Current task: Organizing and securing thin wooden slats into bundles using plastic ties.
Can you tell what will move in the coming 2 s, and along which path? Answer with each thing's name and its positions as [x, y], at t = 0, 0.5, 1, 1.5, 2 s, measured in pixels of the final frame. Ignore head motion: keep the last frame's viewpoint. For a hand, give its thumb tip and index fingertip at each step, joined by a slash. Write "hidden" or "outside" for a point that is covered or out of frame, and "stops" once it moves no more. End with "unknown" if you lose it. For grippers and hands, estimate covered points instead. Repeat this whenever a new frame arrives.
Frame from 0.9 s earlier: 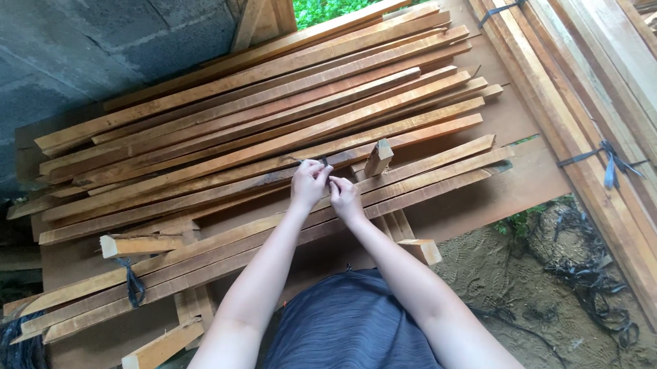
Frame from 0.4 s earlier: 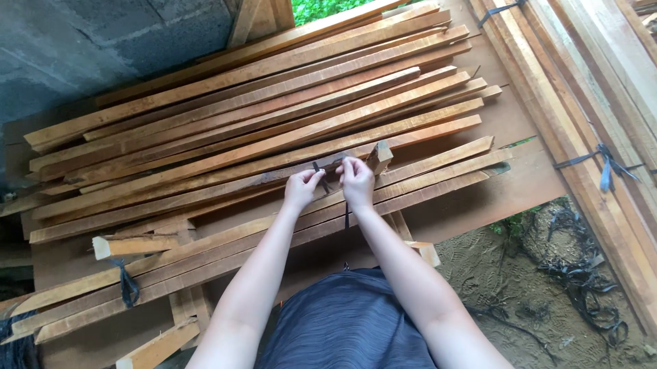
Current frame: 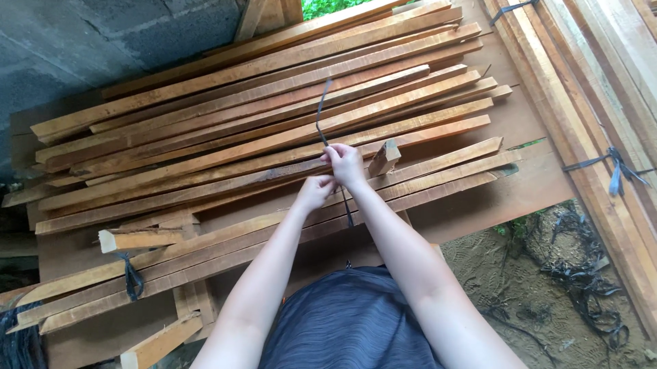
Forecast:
black plastic tie strip: [327, 147] [331, 173] [335, 181] [327, 179] [333, 184]
right hand: [325, 149]/[321, 150] [346, 196]/[341, 193] [336, 193]/[335, 193] [337, 188]/[334, 194] [344, 183]/[345, 188]

